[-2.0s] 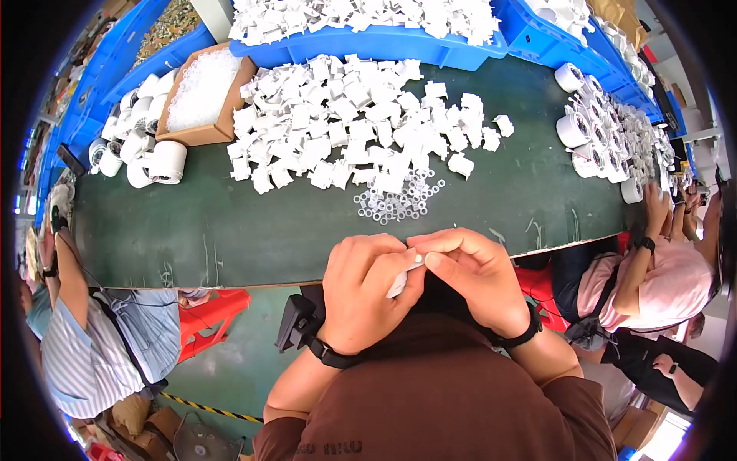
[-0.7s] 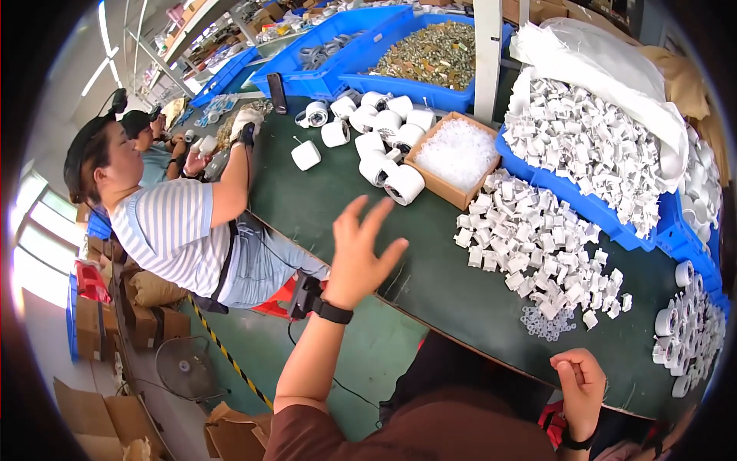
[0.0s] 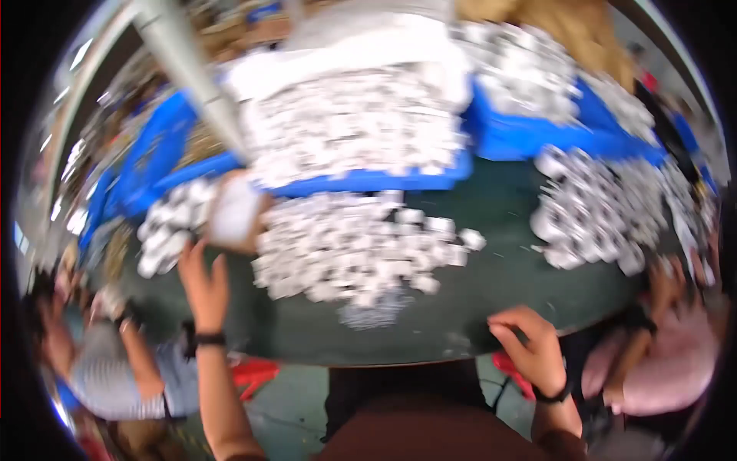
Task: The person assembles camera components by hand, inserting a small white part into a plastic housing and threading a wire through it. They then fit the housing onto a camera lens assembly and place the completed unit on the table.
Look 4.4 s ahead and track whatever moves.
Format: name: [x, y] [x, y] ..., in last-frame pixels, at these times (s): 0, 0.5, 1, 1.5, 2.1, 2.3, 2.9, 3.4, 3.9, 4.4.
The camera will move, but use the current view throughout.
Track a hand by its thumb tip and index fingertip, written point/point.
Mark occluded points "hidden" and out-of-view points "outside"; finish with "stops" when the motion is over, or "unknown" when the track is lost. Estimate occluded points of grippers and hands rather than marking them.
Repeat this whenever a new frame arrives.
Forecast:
white cylindrical camera assembly: hidden hidden hidden hidden hidden hidden hidden [619, 208] [459, 370] [373, 363]
white cylindrical camera assembly: hidden [561, 224] [511, 263] stops
white cylindrical camera assembly: hidden [575, 255] [540, 285] stops
white cylindrical camera assembly: hidden [586, 196] [531, 220] stops
white cylindrical camera assembly: hidden [563, 161] [563, 161] [542, 164] [533, 194] stops
white cylindrical camera assembly: hidden [595, 163] [595, 163] [573, 161] [559, 195] stops
white cylindrical camera assembly: hidden hidden hidden hidden [602, 242] [599, 258] stops
left hand: [215, 260]/[202, 241] [335, 324]/[341, 310] [343, 349]/[352, 341] [350, 357]/[358, 347] [370, 353]/[378, 349] [373, 355]/[381, 351] [377, 350]/[384, 345] [379, 354]/[387, 348] [382, 381]/[387, 356] [386, 364]/[372, 338]
right hand: [499, 328]/[498, 322] [560, 222]/[573, 197] [558, 201]/[560, 182] [543, 160]/[551, 156] [579, 218]/[595, 203] [575, 230]/[586, 214] [577, 231]/[582, 209] [621, 208]/[628, 200] [453, 402]/[468, 344] [390, 379]/[384, 349]

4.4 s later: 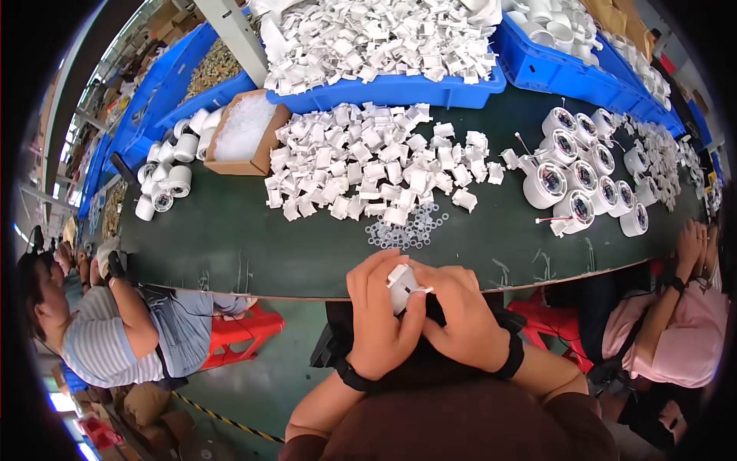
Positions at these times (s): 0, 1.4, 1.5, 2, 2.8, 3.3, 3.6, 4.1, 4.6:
white cylindrical camera assembly: [402, 290] [396, 301] [405, 302] [405, 304] [398, 284] [389, 298] [392, 298] [403, 294] [400, 292]
small white plastic housing clip: [464, 199] [462, 217] [436, 273] [431, 278] [410, 285] [400, 292] [407, 291] [419, 289] [414, 289]
small translucent ring: hidden hidden hidden hidden hidden hidden hidden [447, 221] [419, 286]
left hand: [416, 292]/[402, 258] [406, 291]/[409, 284] [417, 294]/[420, 285] [415, 295]/[418, 288] [398, 297]/[404, 267] [411, 299]/[403, 276] [409, 301]/[403, 279] [419, 299]/[417, 275] [418, 296]/[416, 272]
right hand: [419, 312]/[416, 271] [472, 226]/[471, 218] [452, 280]/[450, 274] [440, 291]/[423, 261] [412, 307]/[409, 270] [426, 290]/[414, 276] [440, 288]/[430, 275] [463, 226]/[459, 215] [430, 292]/[422, 281]

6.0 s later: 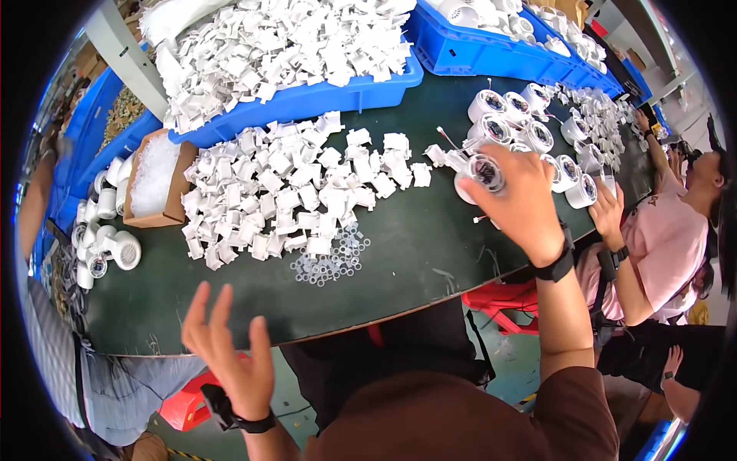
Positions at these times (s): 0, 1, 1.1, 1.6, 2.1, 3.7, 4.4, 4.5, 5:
white cylindrical camera assembly: [480, 177] [335, 336] [328, 337] [323, 338] [314, 341] [333, 321] [327, 329] [328, 339] [332, 331]
small white plastic housing clip: [312, 248] [312, 248] [312, 248] [312, 248] [306, 248] [339, 316] [322, 316] [315, 315] [337, 314]
left hand: [250, 324]/[223, 290] [355, 328]/[349, 304] [343, 327]/[340, 308] [338, 324]/[338, 314] [326, 322]/[329, 316] [340, 326]/[331, 290] [320, 323]/[327, 299] [310, 322]/[330, 302] [340, 322]/[332, 302]
right hand: [469, 182]/[489, 149] [364, 326]/[344, 321] [363, 326]/[346, 321] [358, 321]/[352, 314] [332, 253]/[318, 244] [346, 329]/[339, 299] [341, 329]/[329, 305] [344, 323]/[331, 301] [387, 266]/[380, 257]

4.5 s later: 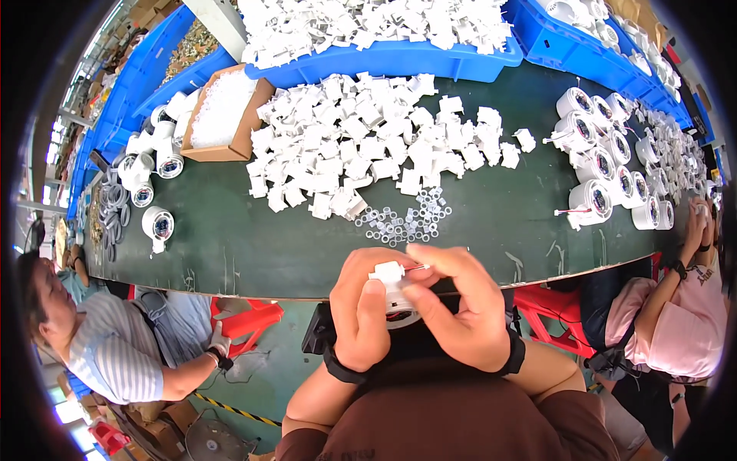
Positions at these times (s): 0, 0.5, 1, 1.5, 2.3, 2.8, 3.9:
white cylindrical camera assembly: [395, 302] [398, 295] [406, 294] [406, 295] [387, 295] [155, 190] [155, 190]
white cylindrical camera assembly: [591, 202] [591, 202] [591, 202] [591, 202] [591, 202] [597, 200] [406, 292]
small white plastic housing clip: [388, 273] [409, 277] [415, 278] [409, 280] [400, 276] hidden hidden
small translucent ring: hidden hidden [454, 217] [415, 273] [406, 274] hidden hidden
left hand: [380, 280]/[402, 263] [407, 287]/[406, 264] [410, 288]/[412, 263] [410, 290]/[407, 268] [397, 287]/[390, 280] [262, 257]/[239, 230] [411, 288]/[411, 261]
right hand: [414, 289]/[411, 262] [468, 238]/[465, 227] [468, 226]/[464, 220] [427, 285]/[419, 270] [411, 275]/[403, 265] [587, 205]/[612, 178] [434, 276]/[427, 262]

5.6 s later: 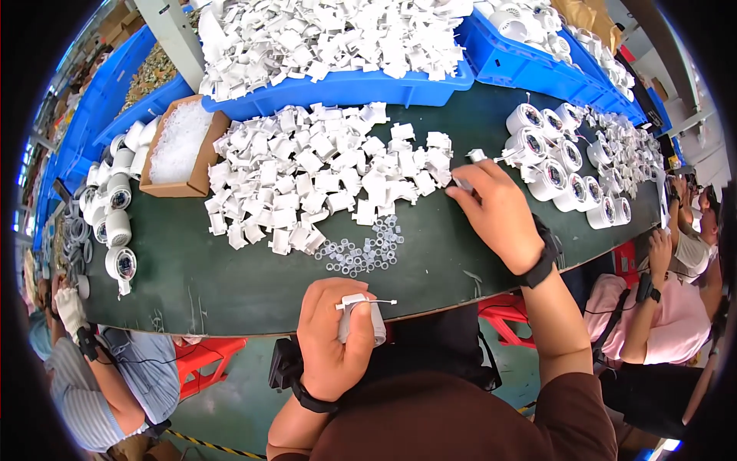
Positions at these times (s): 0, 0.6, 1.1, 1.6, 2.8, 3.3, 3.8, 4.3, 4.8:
white cylindrical camera assembly: [362, 323] [382, 336] [342, 324] [345, 320] [358, 325] [366, 324] [376, 319] [361, 324] [359, 320]
small white plastic housing clip: [463, 182] [396, 289] [390, 310] [363, 304] [375, 304] [381, 304] [388, 303] [380, 309] [384, 303]
small translucent ring: hidden hidden hidden hidden hidden [399, 230] [403, 304] [386, 306] [389, 301]
left hand: [366, 305]/[365, 297] [392, 324]/[393, 311] [349, 304]/[345, 285] [360, 320]/[354, 282] [376, 315]/[373, 291] [380, 311]/[370, 297] [387, 314]/[384, 291] stops
right hand: [460, 190]/[461, 173] [409, 302]/[386, 264] [400, 331]/[381, 290] [369, 324]/[363, 290] [422, 214]/[424, 209] [412, 232]/[408, 226] [414, 305]/[404, 294] [403, 316]/[385, 302] [402, 305]/[388, 287]

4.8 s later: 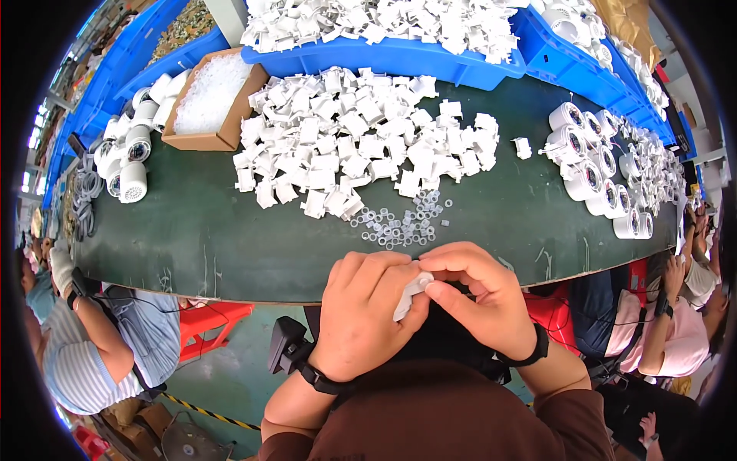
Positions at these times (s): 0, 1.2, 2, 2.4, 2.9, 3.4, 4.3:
white cylindrical camera assembly: [409, 296] [400, 297] [138, 171] stops
white cylindrical camera assembly: [584, 181] [584, 181] [553, 212] [396, 289] [393, 299] [395, 297] [395, 320]
small white plastic housing clip: [418, 282] [403, 284] hidden hidden hidden hidden hidden
small white plastic housing clip: [522, 148] [522, 148] [522, 148] [522, 148] [522, 148] [522, 148] [497, 196]
small translucent ring: [424, 280] [408, 283] hidden hidden hidden hidden hidden
left hand: [411, 293]/[415, 271] [402, 292]/[402, 281] [333, 299]/[338, 274] [382, 294]/[370, 258] [403, 291]/[397, 259] [397, 287]/[398, 271] [388, 296]/[400, 293]
right hand: [436, 286]/[425, 266] [415, 283]/[405, 275] [515, 227]/[561, 194] [389, 321]/[418, 244] [403, 305]/[396, 277] [412, 286]/[414, 279] [501, 201]/[494, 176]

